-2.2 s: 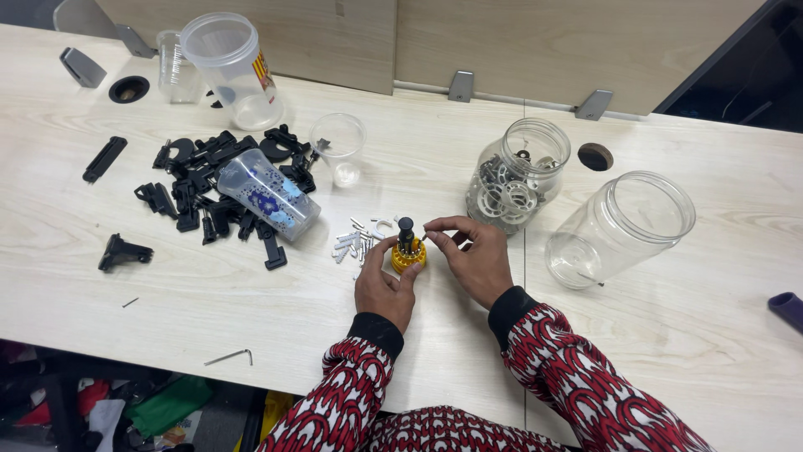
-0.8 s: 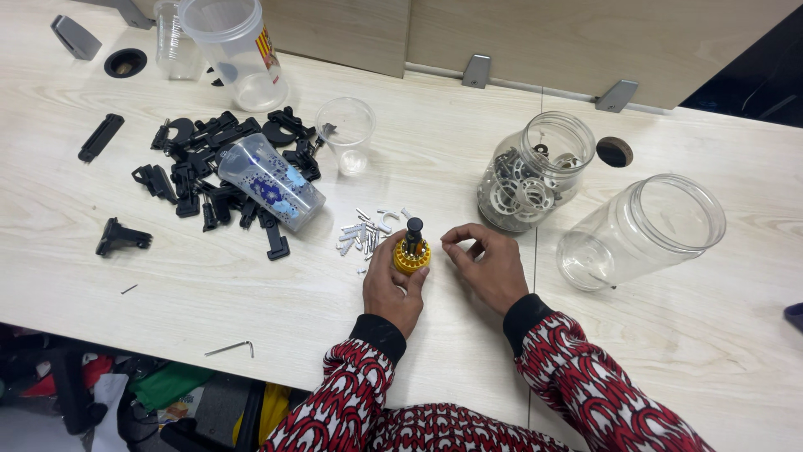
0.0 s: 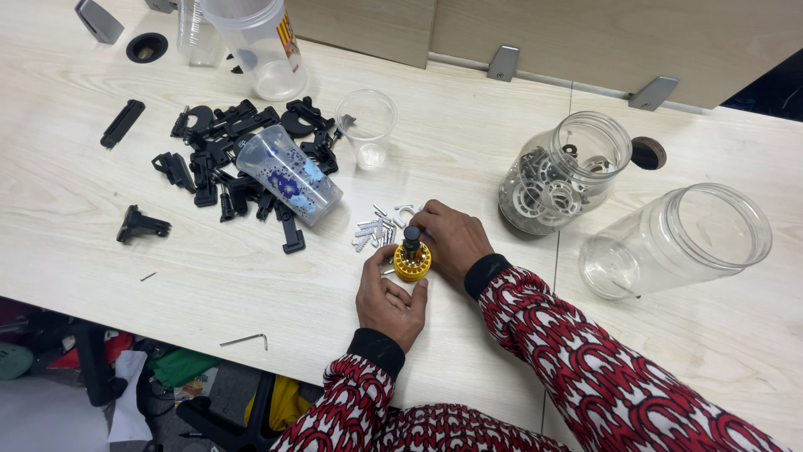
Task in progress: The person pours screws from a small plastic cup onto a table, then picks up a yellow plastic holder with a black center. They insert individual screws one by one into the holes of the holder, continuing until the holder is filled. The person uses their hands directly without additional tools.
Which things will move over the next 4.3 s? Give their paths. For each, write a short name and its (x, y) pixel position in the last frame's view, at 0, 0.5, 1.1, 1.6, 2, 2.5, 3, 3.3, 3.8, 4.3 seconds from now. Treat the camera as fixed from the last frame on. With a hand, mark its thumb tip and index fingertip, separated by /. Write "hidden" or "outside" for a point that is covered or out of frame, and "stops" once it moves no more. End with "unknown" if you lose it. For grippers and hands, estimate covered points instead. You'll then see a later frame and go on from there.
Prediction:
small metal screwdriver bit: hidden (454, 252) (447, 260) (444, 260) (438, 263) hidden hidden hidden hidden hidden
small metal screwdriver bit: hidden hidden hidden hidden hidden hidden hidden (408, 221) (439, 257) (434, 266)
right hand: (416, 238)/(415, 227) (456, 252)/(450, 247) (453, 262)/(454, 251) (450, 268)/(447, 256) (447, 276)/(442, 266) (444, 240)/(440, 230) (413, 217)/(403, 204) (411, 220)/(416, 219) (443, 264)/(446, 244) (440, 271)/(442, 253)

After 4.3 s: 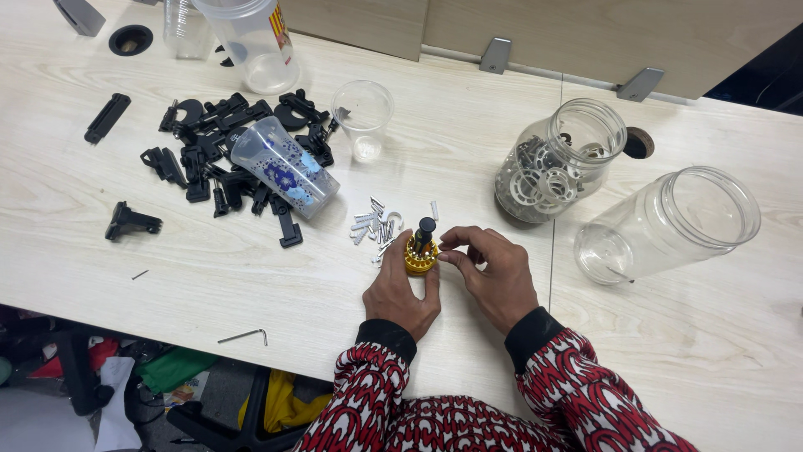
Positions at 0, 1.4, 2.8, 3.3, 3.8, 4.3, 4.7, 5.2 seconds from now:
left hand: (433, 268)/(406, 229) (432, 270)/(407, 229) (439, 265)/(408, 232) (415, 270)/(390, 222) (420, 269)/(402, 228) stops
right hand: (442, 258)/(444, 240) (435, 260)/(434, 255) (440, 240)/(442, 233) (472, 276)/(460, 265) (440, 263)/(445, 243) (450, 259)/(437, 246) (443, 264)/(446, 232) (427, 265)/(433, 258)

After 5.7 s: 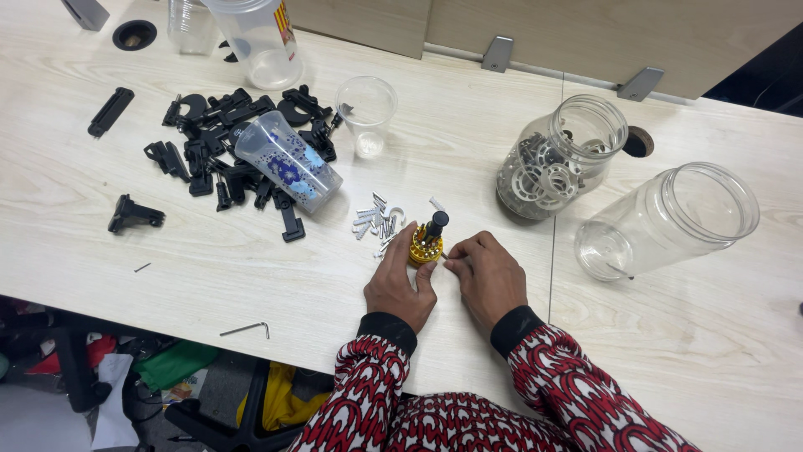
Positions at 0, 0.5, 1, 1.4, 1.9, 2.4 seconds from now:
yellow bit holder with black center: (427, 244) (429, 243) (428, 243) (429, 243) (410, 255) (405, 249)
left hand: (428, 263)/(411, 221) (430, 263)/(414, 221) (432, 262)/(413, 221) (433, 262)/(414, 221) (425, 274)/(397, 238) (420, 266)/(388, 237)
right hand: (449, 262)/(455, 259) (459, 248)/(464, 247) (450, 250)/(453, 240) (453, 256)/(446, 246) (400, 232)/(395, 224) (419, 231)/(412, 221)

